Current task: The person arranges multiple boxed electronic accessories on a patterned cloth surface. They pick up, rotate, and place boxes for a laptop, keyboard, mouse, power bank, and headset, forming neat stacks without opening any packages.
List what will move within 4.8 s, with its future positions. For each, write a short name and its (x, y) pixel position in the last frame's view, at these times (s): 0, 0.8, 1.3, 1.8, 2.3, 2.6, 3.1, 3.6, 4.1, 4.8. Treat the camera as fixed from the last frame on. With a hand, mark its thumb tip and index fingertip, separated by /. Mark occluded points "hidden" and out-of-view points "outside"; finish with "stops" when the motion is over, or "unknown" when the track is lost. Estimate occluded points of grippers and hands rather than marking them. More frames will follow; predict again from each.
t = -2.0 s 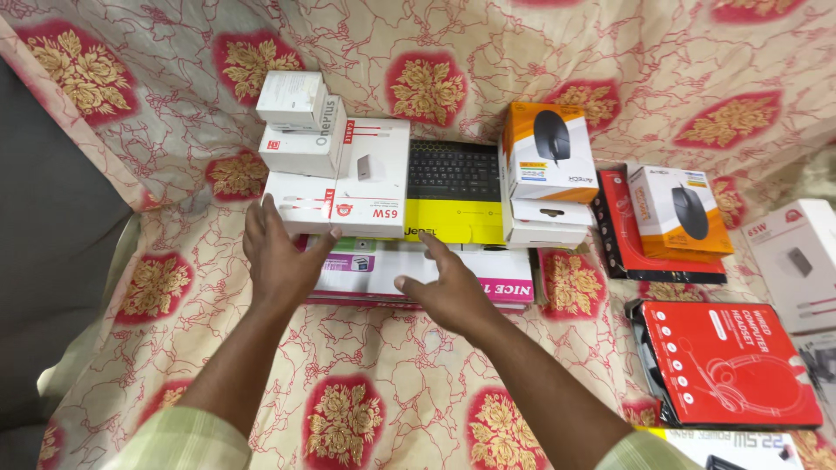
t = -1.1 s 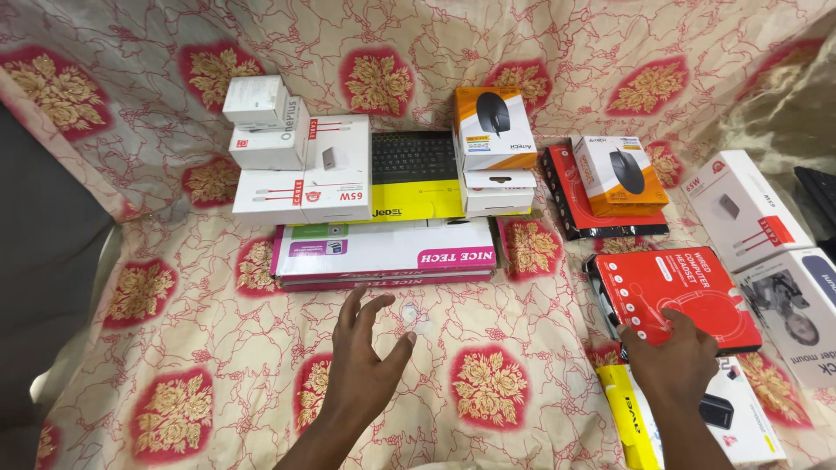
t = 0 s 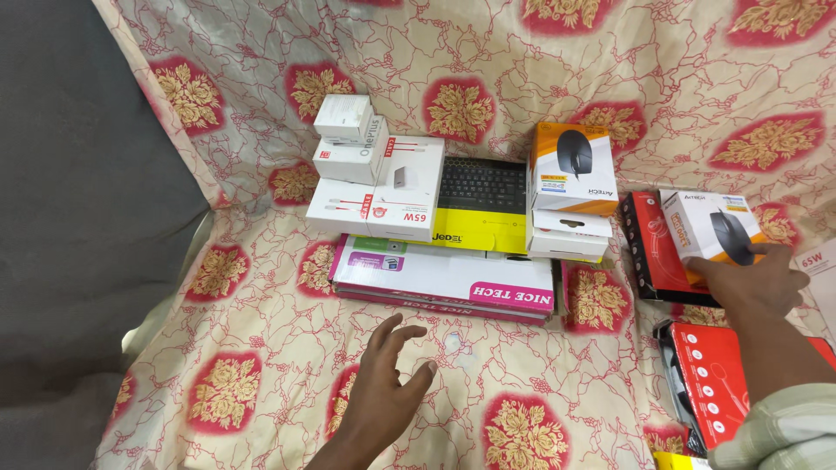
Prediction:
orange and white A4Tech mouse box: (716, 232) (484, 315) (442, 344) (468, 367) (439, 352) (442, 354) (442, 355) (439, 358) (434, 358) (459, 367)
left hand: (431, 365)/(422, 328) (482, 399)/(462, 345) (442, 400)/(432, 343) (459, 397)/(450, 351) (433, 361)/(404, 308) (421, 349)/(421, 318) (413, 341)/(423, 324) (414, 340)/(427, 334) (411, 337)/(426, 330) (418, 374)/(425, 366)
right hand: (689, 265)/(764, 254) (463, 390)/(530, 320) (459, 356)/(477, 312) (465, 369)/(486, 318) (464, 350)/(478, 318) (467, 347)/(461, 334) (465, 342)/(461, 334) (462, 346)/(465, 329) (449, 343)/(449, 338) (508, 312)/(503, 300)

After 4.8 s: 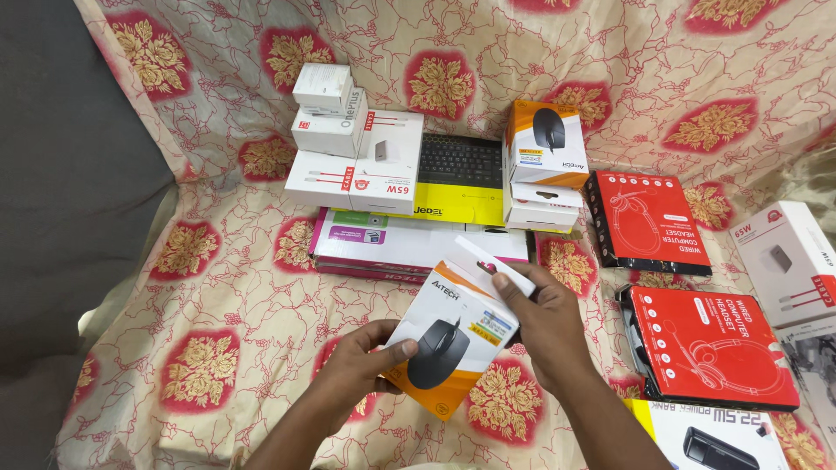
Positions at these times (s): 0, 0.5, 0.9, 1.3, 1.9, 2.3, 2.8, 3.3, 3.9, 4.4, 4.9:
orange and white A4Tech mouse box: (453, 332) (431, 273) (461, 169) (454, 164) (453, 175) stops
yellow and white power bank box: (705, 440) (705, 440) (705, 440) (705, 440) (705, 440) (705, 440) (705, 440) (717, 466) (786, 463) (768, 463) outside
left hand: (412, 343)/(414, 337) (399, 310)/(406, 295) (416, 284)/(401, 256) (408, 296)/(409, 276) (416, 309)/(421, 292) (411, 329)/(421, 318) (448, 362)/(455, 352) (516, 386)/(519, 380) outside/(669, 469) outside outside/(649, 465)
right hand: (498, 280)/(491, 270) (445, 319)/(455, 294) (473, 198)/(469, 202) (470, 203)/(472, 190) (458, 245)/(482, 215) (493, 335)/(517, 305) (605, 389)/(625, 365) (710, 446)/(744, 465) (767, 422)/outside (750, 427)/(732, 461) (750, 442)/(752, 446)

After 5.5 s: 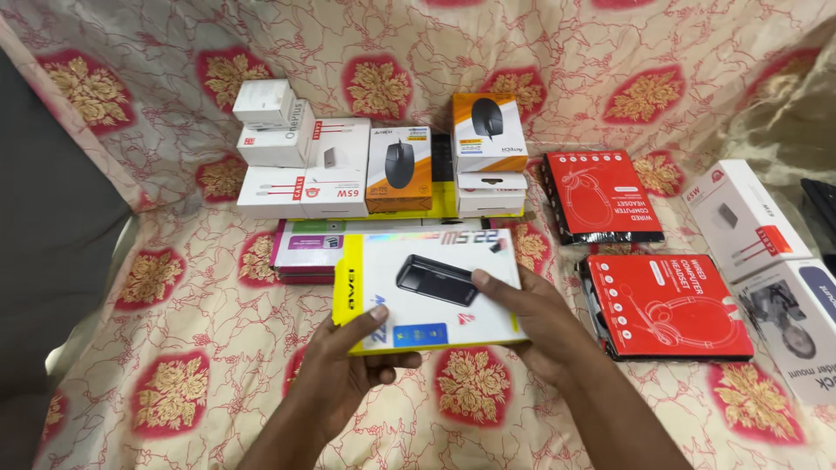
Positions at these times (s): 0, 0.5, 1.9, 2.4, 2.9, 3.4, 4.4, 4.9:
yellow and white power bank box: (428, 290) (359, 161) (319, 80) stops
red wired headset box: (666, 305) (666, 305) (666, 305) (666, 305) (666, 305) (666, 305) (667, 284) (490, 206)
left hand: (380, 310)/(392, 314) (307, 214)/(308, 209) (384, 301)/(367, 251) (379, 364)/(375, 324) (383, 349)/(375, 325) (405, 310)/(402, 303) (398, 316)/(402, 317) (425, 284)/(426, 272)
right hand: (483, 276)/(475, 269) (434, 176)/(425, 187) (410, 271)/(410, 221) (450, 357)/(448, 309) (516, 293)/(525, 267) (554, 320)/(572, 290) (656, 303)/(644, 310) (488, 281)/(489, 257)

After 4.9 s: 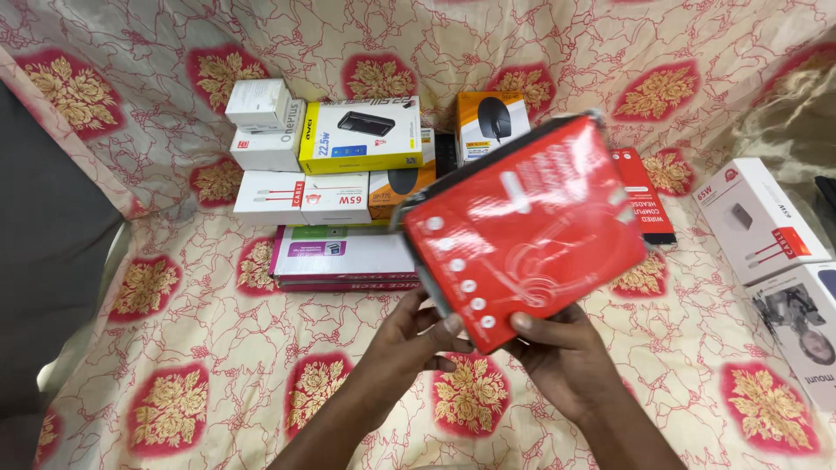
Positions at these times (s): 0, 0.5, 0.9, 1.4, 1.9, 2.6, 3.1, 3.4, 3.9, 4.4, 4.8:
red wired headset box: (525, 235) (427, 197) (397, 134) (391, 121) (381, 122) (382, 133) stops
red wired headset box: (643, 196) (643, 196) (643, 196) (643, 196) (643, 196) (643, 196) (619, 210) (624, 196) (607, 233) (421, 302) (407, 295)
left hand: (454, 318)/(451, 299) (361, 237)/(378, 243) (326, 144)/(346, 168) (336, 145)/(341, 158) (325, 157)/(333, 175) (397, 283)/(414, 295) (376, 301)/(396, 313) (371, 308)/(391, 316) (375, 304)/(403, 307) (340, 277)/(355, 286) (317, 274)/(339, 287)
right hand: (521, 314)/(519, 283) (482, 298)/(480, 272) (502, 309)/(496, 291) (497, 313)/(491, 297) (492, 321)/(487, 307) (616, 290)/(609, 287) (631, 249)/(617, 262) (633, 212)/(617, 219) (642, 291)/(620, 262) (506, 259)/(486, 238) (486, 244)/(472, 213)

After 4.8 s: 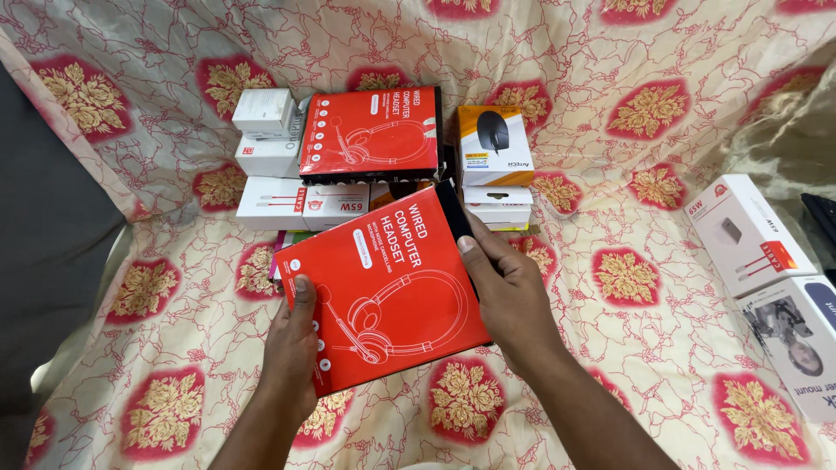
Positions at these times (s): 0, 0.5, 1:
red wired headset box: (385, 287) (383, 299) (386, 320)
left hand: (300, 269)/(324, 283) (324, 300)/(341, 309) (355, 288)/(362, 271)
right hand: (466, 240)/(454, 210) (403, 301)/(429, 224) (395, 345)/(391, 296)

